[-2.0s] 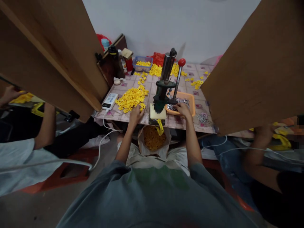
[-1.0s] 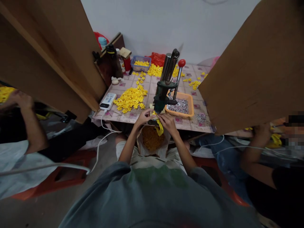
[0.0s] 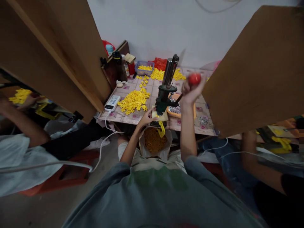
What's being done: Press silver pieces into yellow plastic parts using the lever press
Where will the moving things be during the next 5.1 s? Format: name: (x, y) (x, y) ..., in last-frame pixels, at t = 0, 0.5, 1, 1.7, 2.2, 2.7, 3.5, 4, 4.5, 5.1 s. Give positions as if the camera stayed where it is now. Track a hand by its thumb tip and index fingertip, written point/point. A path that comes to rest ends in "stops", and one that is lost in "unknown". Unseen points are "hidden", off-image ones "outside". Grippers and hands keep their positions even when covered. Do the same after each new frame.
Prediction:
press lever with red knob: (189, 86) (180, 81) (180, 81) (180, 81) (180, 81) (184, 78) (179, 81) stops
small yellow plastic part: hidden hidden (146, 105) (155, 113) (158, 117) (157, 116) hidden hidden hidden hidden
small yellow plastic part: hidden hidden hidden hidden hidden hidden (145, 107) (152, 107) (152, 107) (155, 111)
left hand: (158, 118)/(156, 109) (150, 114)/(151, 110) (149, 107)/(146, 104) (157, 114)/(156, 112) (159, 120)/(158, 117) (158, 117)/(156, 110) (150, 106)/(147, 107) (152, 107)/(151, 106) (152, 108)/(151, 106) (157, 113)/(155, 109)

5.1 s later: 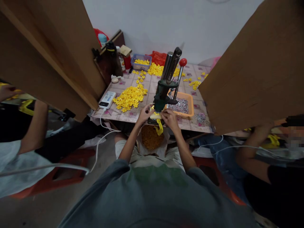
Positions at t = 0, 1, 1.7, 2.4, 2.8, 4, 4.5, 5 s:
small yellow plastic part: hidden hidden hidden (148, 103) (152, 108) (155, 112) stops
left hand: (155, 110)/(153, 106) (156, 114)/(154, 109) (139, 107)/(138, 104) (150, 105)/(147, 102) (154, 110)/(152, 105) (156, 115)/(154, 106) (139, 104)/(137, 102) (142, 105)/(138, 102)
right hand: (161, 114)/(159, 115) (190, 60)/(176, 64) (175, 105)/(175, 109) (177, 104)/(177, 105) (162, 113)/(160, 113) (193, 65)/(175, 64) (183, 88)/(176, 91) (172, 109)/(174, 111)

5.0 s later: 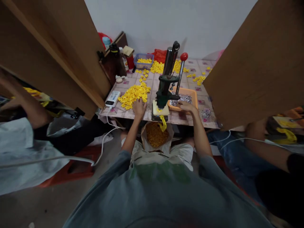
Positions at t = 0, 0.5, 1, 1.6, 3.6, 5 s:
small yellow plastic part: hidden hidden (146, 99) (156, 107) hidden hidden
small yellow plastic part: hidden hidden hidden hidden (149, 100) (158, 110)
left hand: (145, 103)/(142, 100) (148, 102)/(145, 101) (148, 101)/(146, 100) (158, 108)/(156, 105) (151, 100)/(149, 99) (159, 113)/(158, 110)
right hand: (176, 106)/(177, 108) (176, 103)/(178, 103) (179, 101)/(179, 102) (162, 112)/(160, 112) (174, 104)/(177, 106) (165, 111)/(163, 106)

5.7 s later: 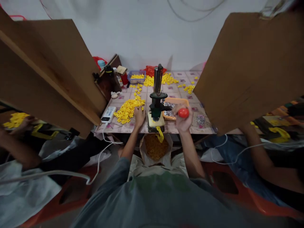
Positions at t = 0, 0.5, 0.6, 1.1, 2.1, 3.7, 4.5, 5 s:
press lever with red knob: (180, 111) (170, 85) stops
small yellow plastic part: hidden (145, 111) (147, 113) (147, 115) (153, 122) hidden hidden hidden
left hand: (145, 109)/(144, 107) (147, 112)/(147, 110) (147, 112)/(145, 111) (148, 115)/(147, 112) (155, 125)/(154, 120) unknown
right hand: (180, 106)/(168, 103) (168, 114)/(170, 115) (169, 114)/(170, 115) (171, 115)/(170, 115) (157, 123)/(154, 122) (170, 114)/(170, 116) (157, 123)/(156, 123) (170, 105)/(167, 100)

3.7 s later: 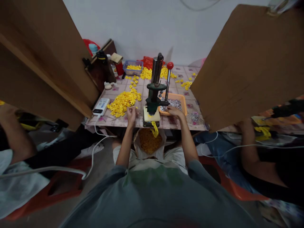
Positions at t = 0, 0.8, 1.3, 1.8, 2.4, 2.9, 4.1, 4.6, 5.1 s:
press lever with red knob: (168, 80) (168, 80) (168, 80) (176, 109) (168, 80) (168, 80) (168, 80) (168, 80) (178, 99)
small yellow plastic part: hidden hidden hidden hidden hidden (138, 103) (149, 117) stops
right hand: (166, 110)/(165, 112) (153, 118)/(152, 118) (167, 101)/(165, 96) (183, 100)/(163, 100) (164, 109)/(165, 111) unknown

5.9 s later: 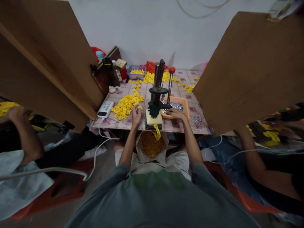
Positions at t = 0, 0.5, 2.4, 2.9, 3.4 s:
press lever with red knob: (170, 85) (170, 85) hidden (177, 90) (170, 83)
small yellow plastic part: (140, 108) (148, 113) (153, 118) (152, 119) hidden
left hand: (141, 106)/(140, 105) (150, 115)/(148, 112) (149, 116)/(148, 111) (142, 107)/(141, 104) (145, 108)/(143, 108)

